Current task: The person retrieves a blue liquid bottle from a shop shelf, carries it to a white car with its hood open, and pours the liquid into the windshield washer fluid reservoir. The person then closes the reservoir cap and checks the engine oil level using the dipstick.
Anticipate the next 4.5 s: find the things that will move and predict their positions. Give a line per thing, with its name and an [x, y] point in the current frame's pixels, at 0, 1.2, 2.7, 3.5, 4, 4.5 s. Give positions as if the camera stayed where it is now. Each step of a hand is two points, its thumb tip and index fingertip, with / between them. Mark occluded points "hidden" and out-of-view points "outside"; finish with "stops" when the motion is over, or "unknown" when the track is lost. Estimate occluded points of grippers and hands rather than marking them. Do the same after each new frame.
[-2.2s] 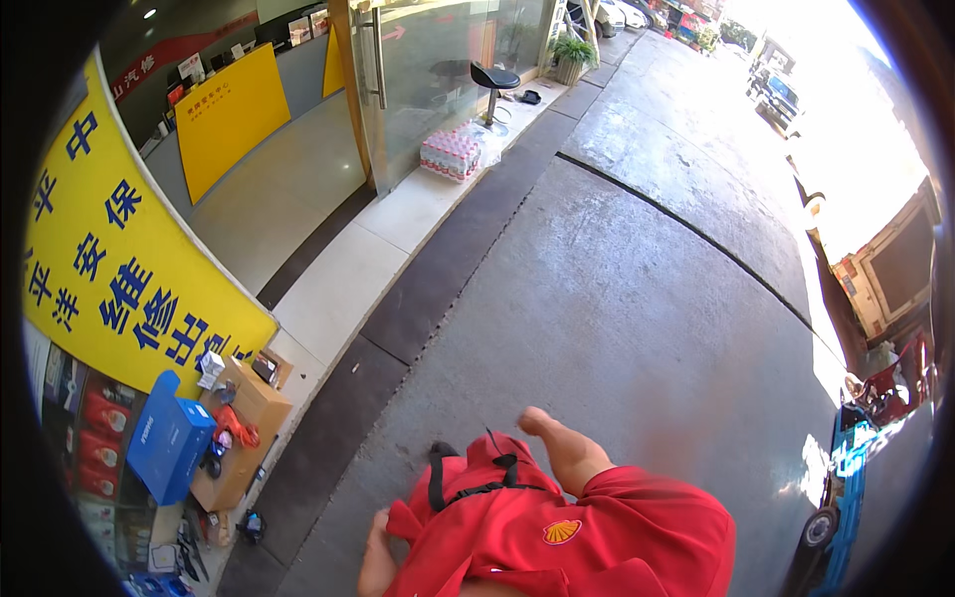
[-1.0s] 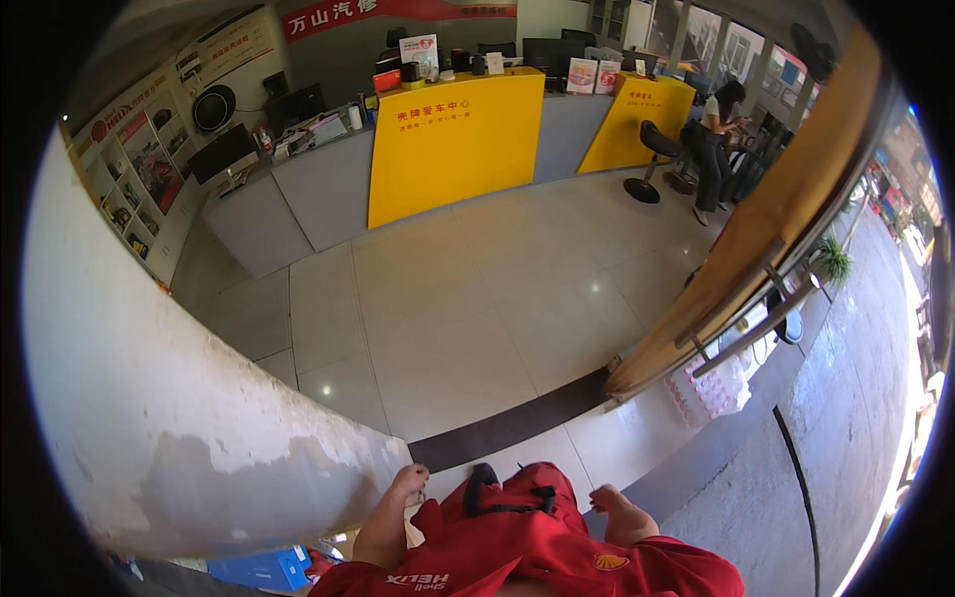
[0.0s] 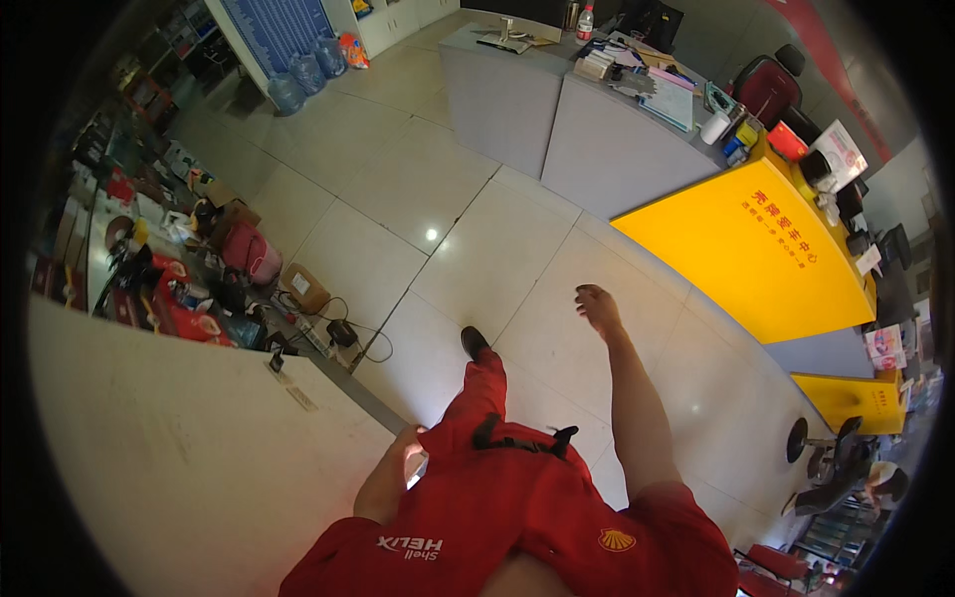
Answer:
left hand: [433, 435]/[435, 438] [366, 281]/[369, 286] [207, 159]/[209, 163] [201, 142]/[201, 141] [180, 121]/[181, 124] [179, 129]/[179, 131]
right hand: [578, 295]/[572, 294] [314, 88]/[316, 94] [279, 105]/[278, 104] [193, 98]/[195, 101] [241, 82]/[240, 81] [195, 87]/[197, 88]

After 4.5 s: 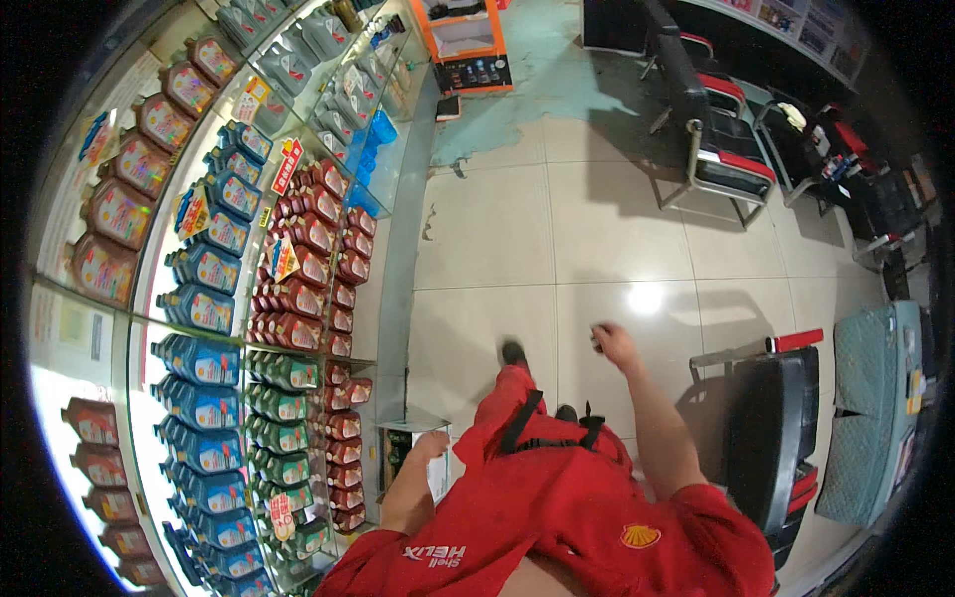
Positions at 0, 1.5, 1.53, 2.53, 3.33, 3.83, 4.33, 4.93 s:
blue washer fluid bottle with white cap: [363, 199] [361, 212] [361, 213] [521, 156] [619, 527] outside outside hidden
left hand: [447, 446]/[446, 444] [363, 221]/[344, 233] [363, 222]/[345, 234] [499, 199]/[498, 186] [628, 510]/[646, 512] outside [627, 558]/[629, 545] outside
right hand: [596, 331]/[593, 333] [588, 257]/[590, 269] [588, 260]/[588, 273] [511, 259]/[550, 257] [565, 477]/[597, 514] outside outside outside

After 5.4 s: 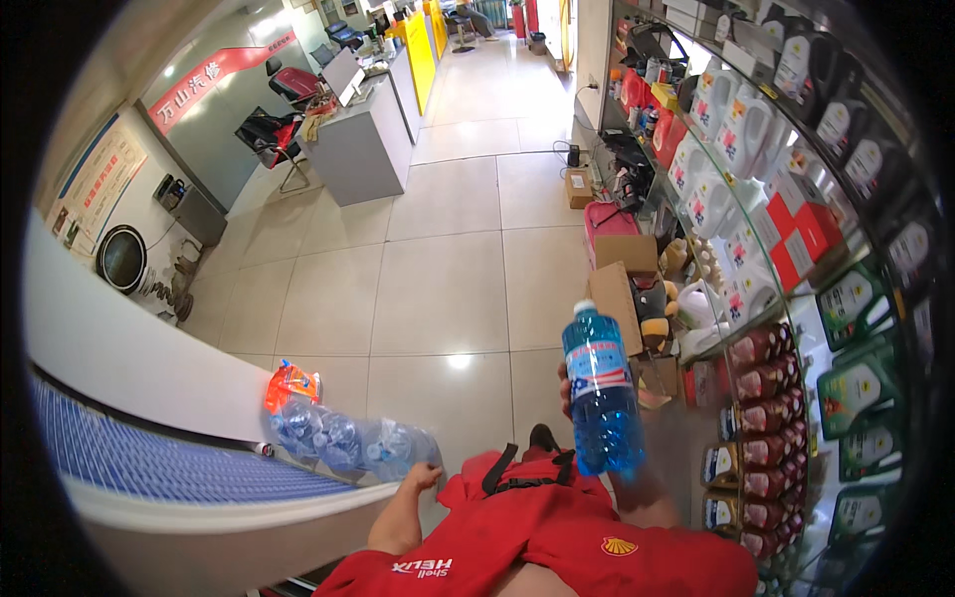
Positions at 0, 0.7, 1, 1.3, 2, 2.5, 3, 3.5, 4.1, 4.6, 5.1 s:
blue washer fluid bottle with white cap: [601, 393] [547, 139] [553, 108] [542, 73] [542, 41] [553, 25] [573, 19] [615, 28] [669, 50] [715, 84] [779, 112]
left hand: [441, 470]/[438, 472] [440, 282]/[437, 291] [458, 174]/[455, 179] [453, 199]/[452, 206] [473, 92]/[470, 98] [490, 90]/[487, 96] [506, 72]/[505, 76] [578, 46]/[578, 48] [632, 69]/[631, 73] [718, 100]/[718, 104] [710, 112]/[710, 112]
right hand: [641, 360]/[560, 371] [554, 123]/[518, 134] [559, 94]/[529, 92] [551, 64]/[523, 67] [554, 37]/[533, 35] [567, 22]/[550, 20] [586, 18]/[573, 16] [622, 29]/[620, 28] [677, 51]/[678, 51] [721, 87]/[727, 87] [789, 116]/[786, 115]

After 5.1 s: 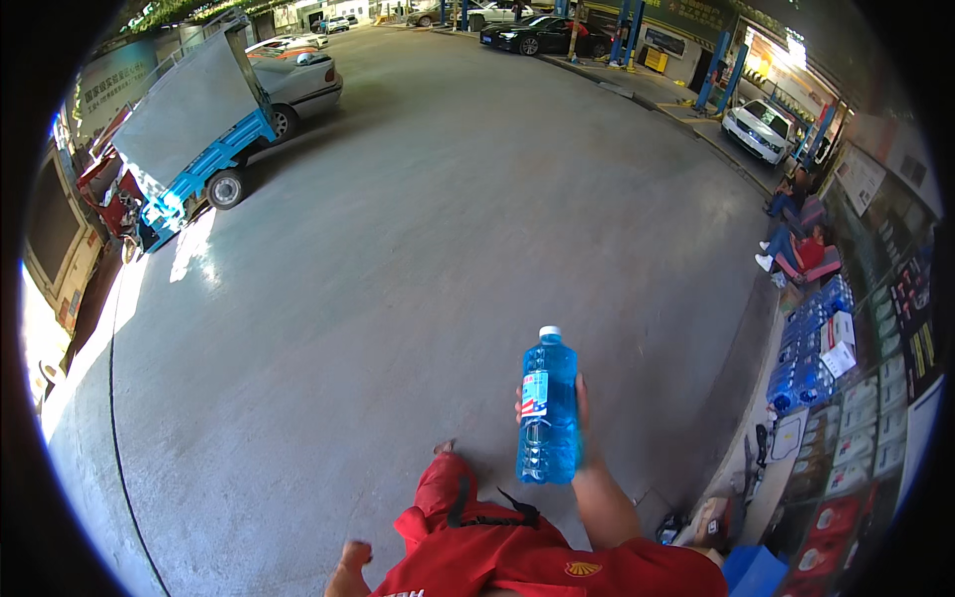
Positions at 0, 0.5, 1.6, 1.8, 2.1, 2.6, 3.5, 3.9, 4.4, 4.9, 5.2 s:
blue washer fluid bottle with white cap: [548, 409] [573, 369] [541, 183] [539, 177] [541, 151] [491, 113] [472, 96] [470, 93] [465, 85] [452, 74] [453, 72]
left hand: [371, 557]/[364, 555] [389, 359]/[386, 364] [416, 207]/[412, 213] [421, 142]/[418, 148] [428, 177]/[426, 183] [425, 158]/[426, 161] [402, 127]/[402, 130] [405, 111]/[404, 115] [403, 98]/[403, 101] [400, 97]/[401, 99] [394, 84]/[393, 86]
right hand: [582, 372]/[527, 376] [559, 342]/[572, 368] [530, 174]/[540, 192] [533, 170]/[542, 189] [529, 148]/[539, 161] [483, 105]/[489, 119] [466, 89]/[471, 100] [465, 87]/[471, 97] [459, 81]/[466, 89] [447, 70]/[453, 78] [448, 69]/[453, 76]

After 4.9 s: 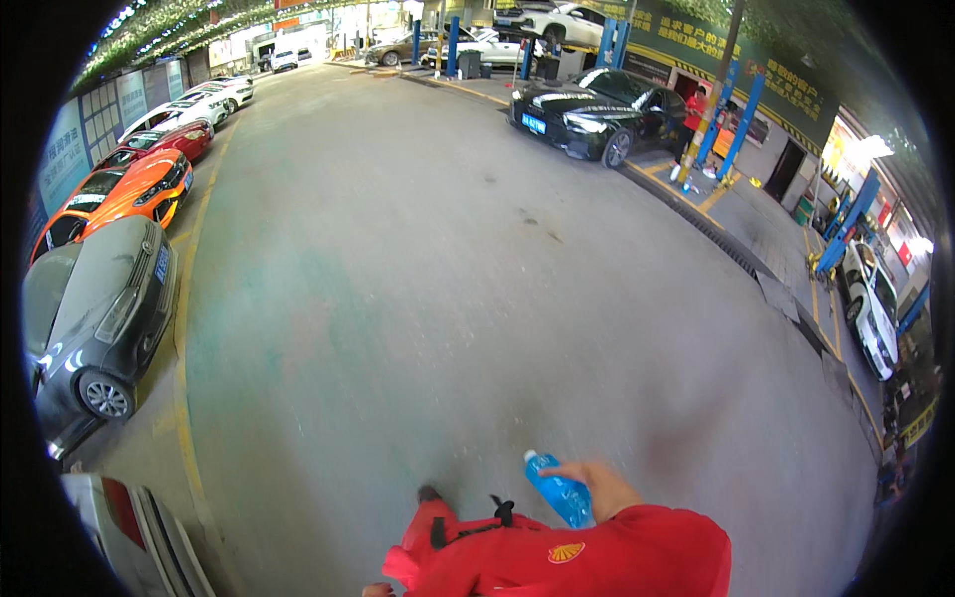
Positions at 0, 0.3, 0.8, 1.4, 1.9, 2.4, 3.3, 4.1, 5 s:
blue washer fluid bottle with white cap: [560, 490] [559, 481] [485, 346] [458, 277] [426, 216] [408, 184] [404, 139] [410, 117] [389, 69]
left hand: [387, 573]/[391, 576] [326, 478]/[327, 479] [319, 428]/[321, 432] [310, 304]/[310, 310] [311, 270]/[312, 274] [312, 227]/[312, 231] [334, 183]/[334, 187] [343, 141]/[343, 143] [385, 65]/[387, 66]
right hand: [539, 475]/[549, 476] [540, 466]/[556, 480] [466, 326]/[478, 341] [442, 258]/[463, 285] [415, 201]/[430, 220] [398, 174]/[411, 189] [399, 132]/[406, 143] [409, 109]/[413, 121] [386, 68]/[393, 68]

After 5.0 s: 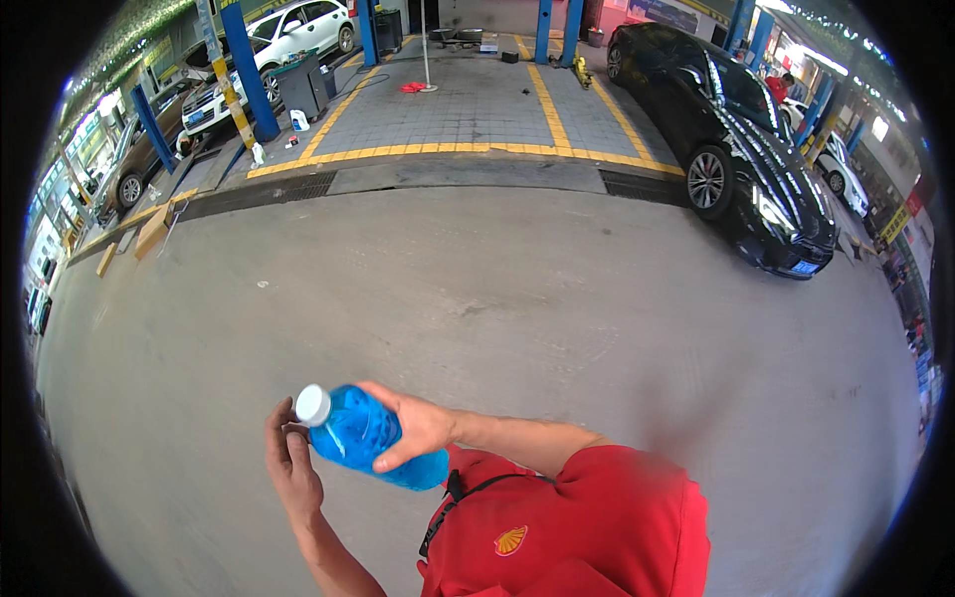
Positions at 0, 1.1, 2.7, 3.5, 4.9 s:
blue washer fluid bottle with white cap: [373, 437] [165, 252] [154, 163] [163, 145] [174, 118]
left hand: [292, 431]/[290, 407] [145, 240]/[159, 237] [152, 156]/[152, 158] [159, 139]/[163, 137] [172, 115]/[174, 111]
right hand: [376, 469]/[343, 391] [160, 272]/[166, 235] [155, 174]/[160, 161] [163, 153]/[169, 140] [173, 127]/[179, 115]

